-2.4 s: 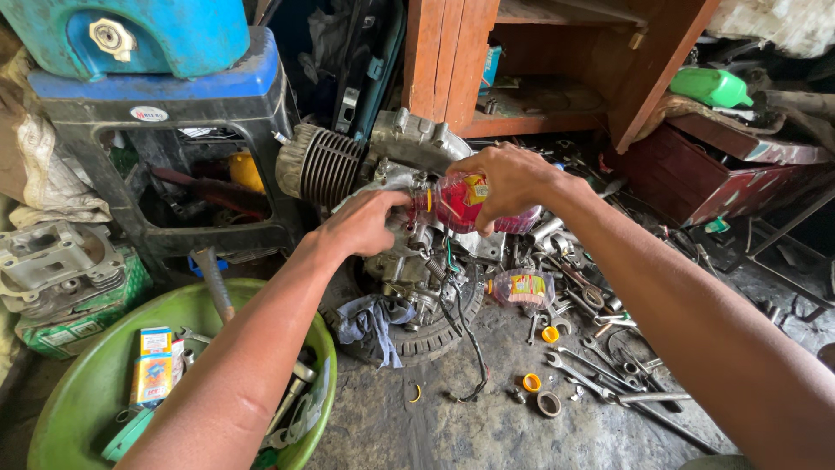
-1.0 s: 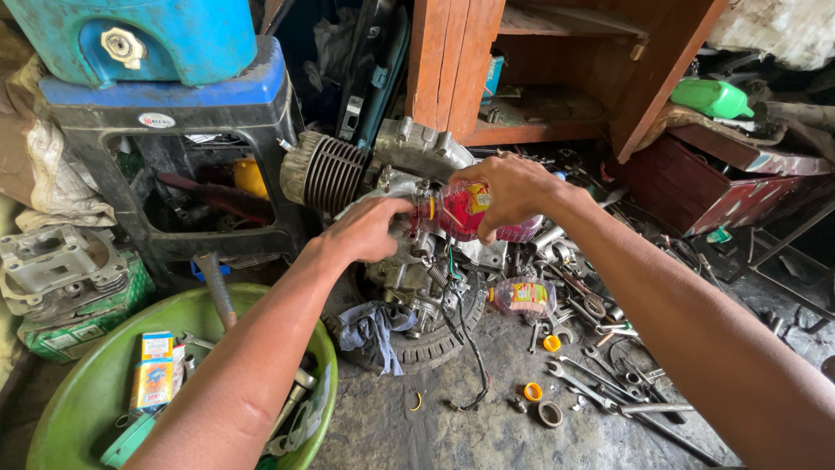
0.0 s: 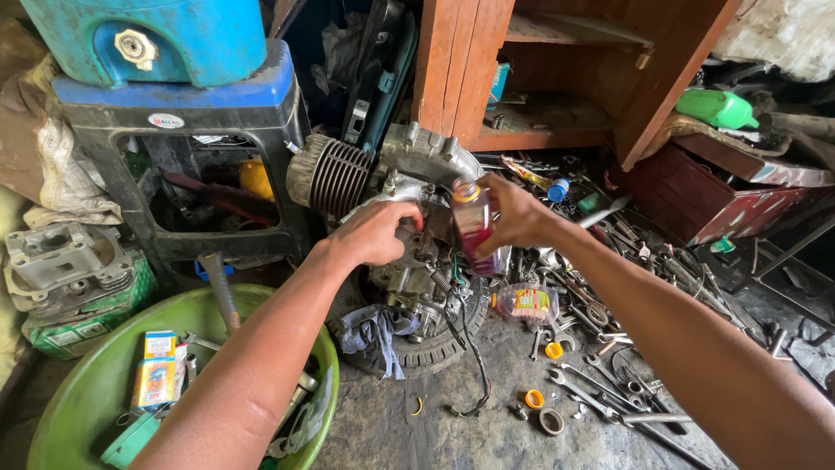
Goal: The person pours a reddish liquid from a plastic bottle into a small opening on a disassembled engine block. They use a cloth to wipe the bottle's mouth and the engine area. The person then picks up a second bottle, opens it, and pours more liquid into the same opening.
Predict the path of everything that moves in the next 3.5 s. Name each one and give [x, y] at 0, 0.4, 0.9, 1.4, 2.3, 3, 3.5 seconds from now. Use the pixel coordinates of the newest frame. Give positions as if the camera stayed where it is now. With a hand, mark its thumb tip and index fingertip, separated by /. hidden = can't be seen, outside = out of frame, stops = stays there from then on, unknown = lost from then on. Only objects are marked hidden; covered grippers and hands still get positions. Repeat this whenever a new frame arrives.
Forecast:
plastic bottle of red liquid: [479, 230] [501, 180] [503, 176] [503, 187] [510, 259] [545, 311] [525, 313]
left hand: [390, 244]/[415, 227] [378, 250]/[411, 236] [383, 250]/[412, 236] [381, 248]/[411, 236] [519, 281]/[496, 176] [552, 333]/[551, 248] [529, 337]/[521, 263]
right hand: [480, 256]/[476, 187] [524, 208]/[492, 147] [526, 206]/[494, 142] [521, 216]/[493, 154] [521, 286]/[499, 223] [576, 359]/[560, 311] [529, 401]/[515, 384]

